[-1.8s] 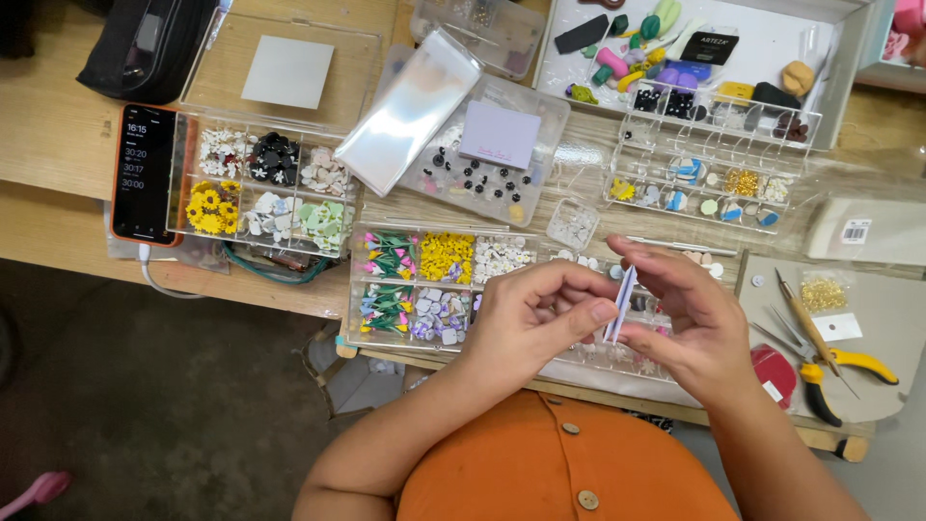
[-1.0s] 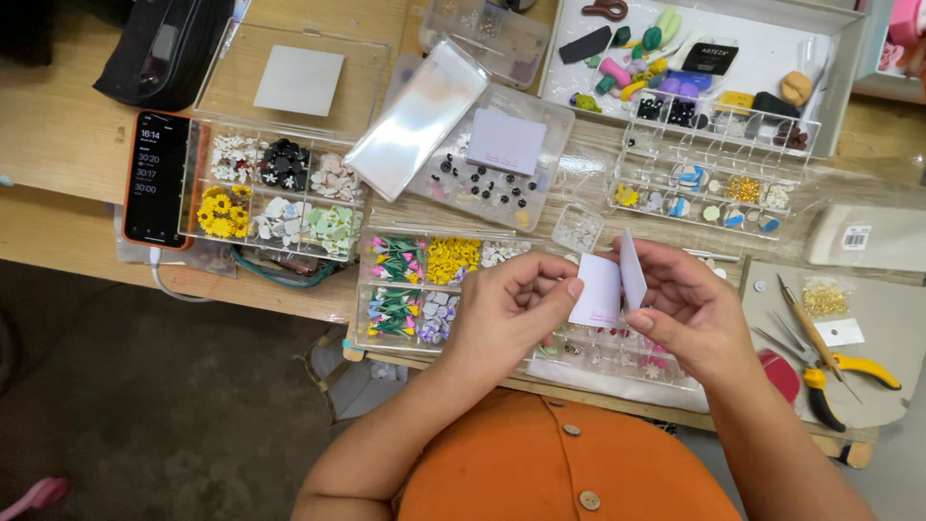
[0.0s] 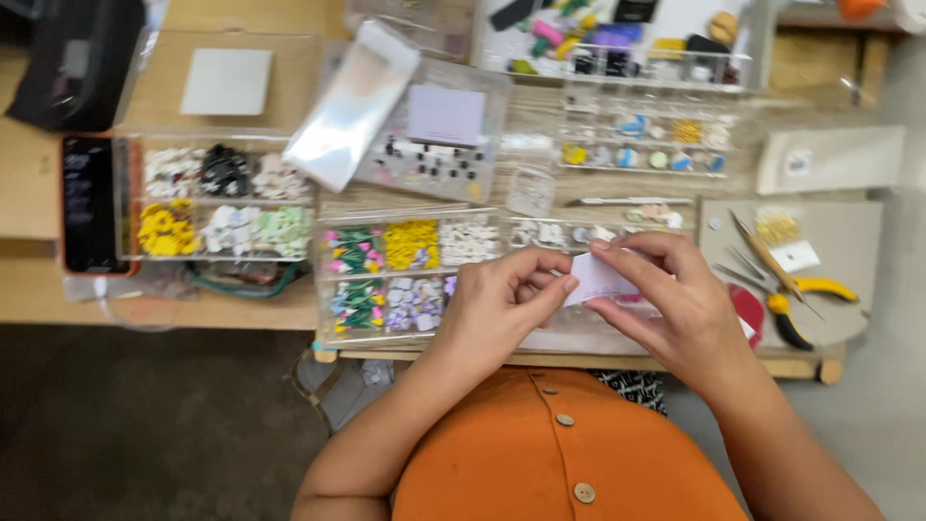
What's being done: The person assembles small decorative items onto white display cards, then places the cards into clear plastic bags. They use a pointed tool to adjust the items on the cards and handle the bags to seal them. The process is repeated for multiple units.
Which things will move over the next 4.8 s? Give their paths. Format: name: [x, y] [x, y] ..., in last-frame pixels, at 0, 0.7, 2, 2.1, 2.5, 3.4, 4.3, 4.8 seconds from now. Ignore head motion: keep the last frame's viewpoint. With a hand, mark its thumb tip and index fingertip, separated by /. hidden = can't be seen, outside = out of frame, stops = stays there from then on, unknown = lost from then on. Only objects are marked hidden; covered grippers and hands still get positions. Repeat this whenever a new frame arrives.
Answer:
white display card with pink lettering: [599, 278] [770, 335] [783, 321] [786, 320] [775, 320] [765, 316] [751, 312] [762, 317]
wooden-handled pointed tool: [774, 265] [774, 265] [776, 264] [774, 264] outside [828, 325] [808, 341] [859, 324]
left hand: [562, 283]/[570, 272] [743, 328]/[749, 324] [760, 329]/[757, 302] [765, 327]/[756, 301] [742, 325]/[748, 303] [749, 329]/[747, 305] [734, 328]/[740, 304] [742, 330]/[747, 305]
right hand: [594, 298]/[599, 249] [796, 351]/[793, 330] [803, 297]/[817, 278] [797, 290]/[806, 275] [845, 316]/[862, 316] [784, 311]/[755, 313] [764, 315]/[745, 318] [802, 310]/[768, 316]

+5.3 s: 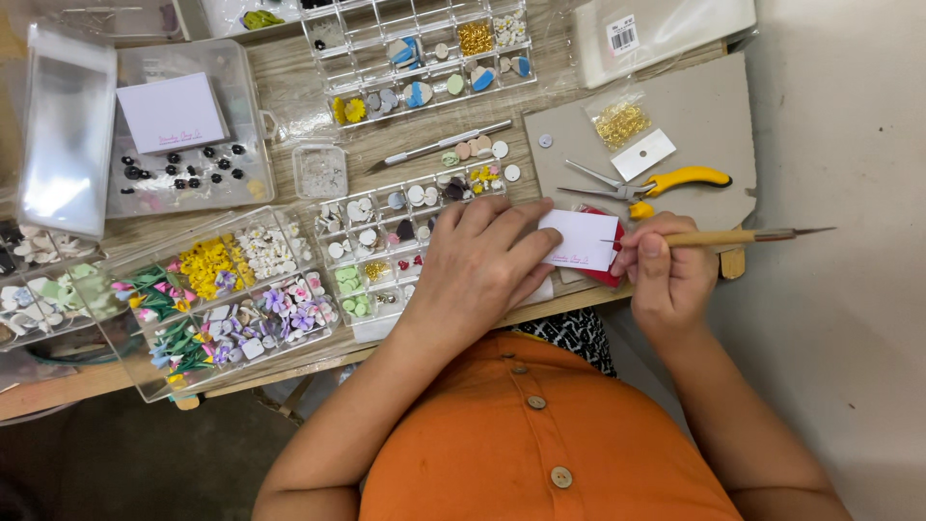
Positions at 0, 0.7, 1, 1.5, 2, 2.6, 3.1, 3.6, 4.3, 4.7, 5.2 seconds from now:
white display card with pink lettering: [579, 240] [580, 241] [578, 240] [575, 240] [586, 241] [601, 236] [616, 243] [603, 253] [605, 258] stops
wooden-handled pointed tool: [715, 237] [694, 230] [684, 234] [666, 235] [735, 215] [624, 168] stops
left hand: [553, 262]/[551, 237] [559, 261]/[558, 244] [557, 261]/[556, 244] [556, 261]/[561, 240] [561, 274]/[584, 251] [581, 270]/[589, 238] [599, 268]/[605, 226] [588, 275]/[588, 223] [588, 279]/[587, 230] [587, 283]/[591, 236] [603, 286]/[606, 236]
right hand: [653, 231]/[628, 243] [643, 223]/[619, 237] [634, 228]/[614, 238] [616, 226]/[601, 236] [686, 218]/[658, 234] [642, 177]/[653, 156] [607, 276]/[630, 241] [606, 294]/[626, 252] [611, 281]/[622, 254] [618, 277]/[624, 254] [595, 285]/[615, 267]

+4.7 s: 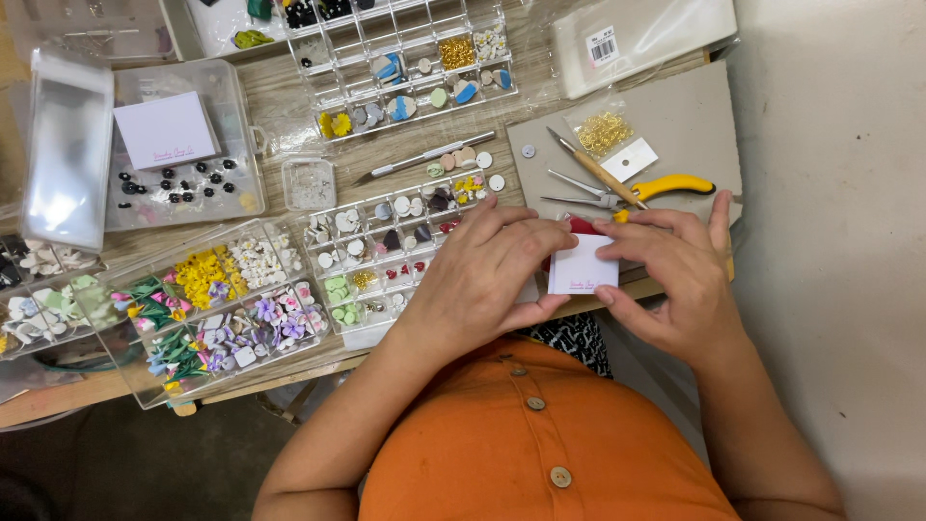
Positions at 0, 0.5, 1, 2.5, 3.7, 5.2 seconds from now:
white display card with pink lettering: [582, 265] [584, 271] [582, 259] [362, 285] [369, 213] [228, 261]
left hand: [565, 289]/[566, 243] [580, 292]/[581, 243] [554, 282]/[558, 243] [344, 295]/[350, 287] [349, 235]/[348, 206] [205, 277]/[200, 265]
right hand: [598, 283]/[604, 260] [575, 291]/[595, 273] [663, 265]/[661, 279] [405, 231]/[400, 227] [453, 220]/[449, 211] [412, 198]/[405, 180]

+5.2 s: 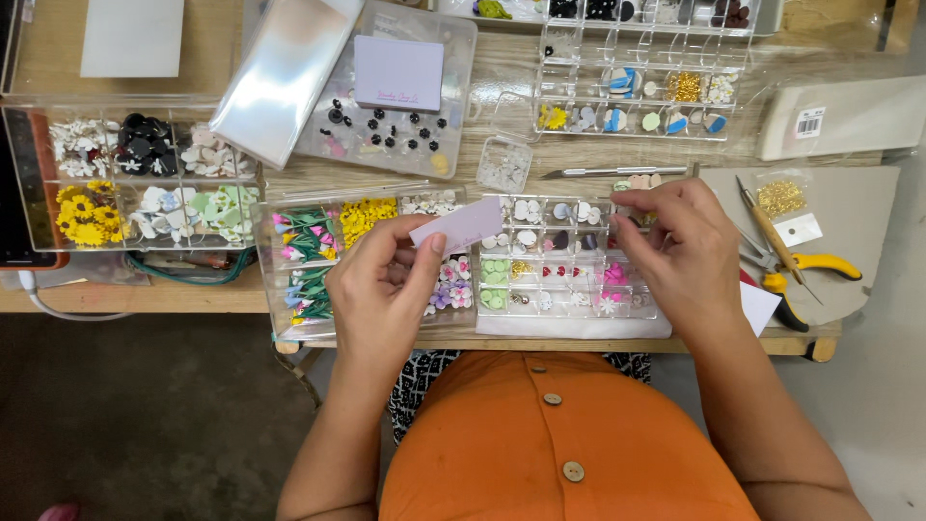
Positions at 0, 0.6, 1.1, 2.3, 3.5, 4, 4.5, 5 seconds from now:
white display card with pink lettering: [459, 227] [422, 252] [287, 304] [228, 310] [313, 290] [344, 294] [344, 312] [278, 291]
left hand: [433, 237]/[429, 224] [399, 266]/[385, 258] [268, 322]/[258, 322] [216, 331]/[205, 328] [290, 318]/[287, 286] [322, 320]/[320, 286] [337, 328]/[325, 294] [262, 316]/[248, 285]
right hand: [619, 214]/[622, 196] [581, 236]/[578, 222] [462, 256]/[456, 249] [373, 247]/[354, 237] [374, 304]/[368, 295] [369, 304]/[366, 302] [378, 299]/[375, 294] [376, 267]/[371, 253]

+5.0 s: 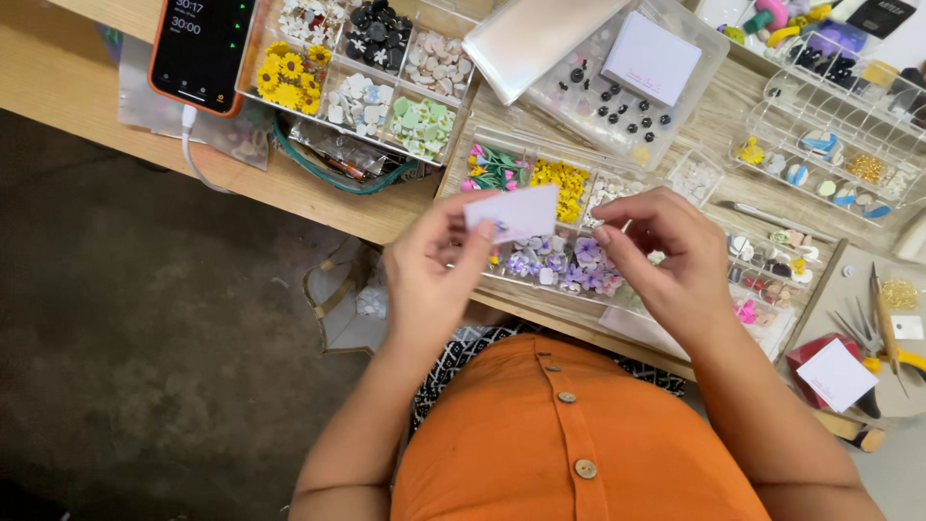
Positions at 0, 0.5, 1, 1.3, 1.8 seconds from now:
white display card with pink lettering: [512, 214] [482, 233] [500, 239] [517, 238] [541, 242]
left hand: [483, 234]/[485, 199] [474, 236]/[463, 211] [486, 235]/[490, 213] [483, 229]/[509, 209] [507, 235]/[533, 214]
right hand: [597, 226]/[602, 211] [543, 252]/[544, 241] [548, 250]/[553, 248] [582, 249]/[583, 238] [594, 270]/[597, 254]

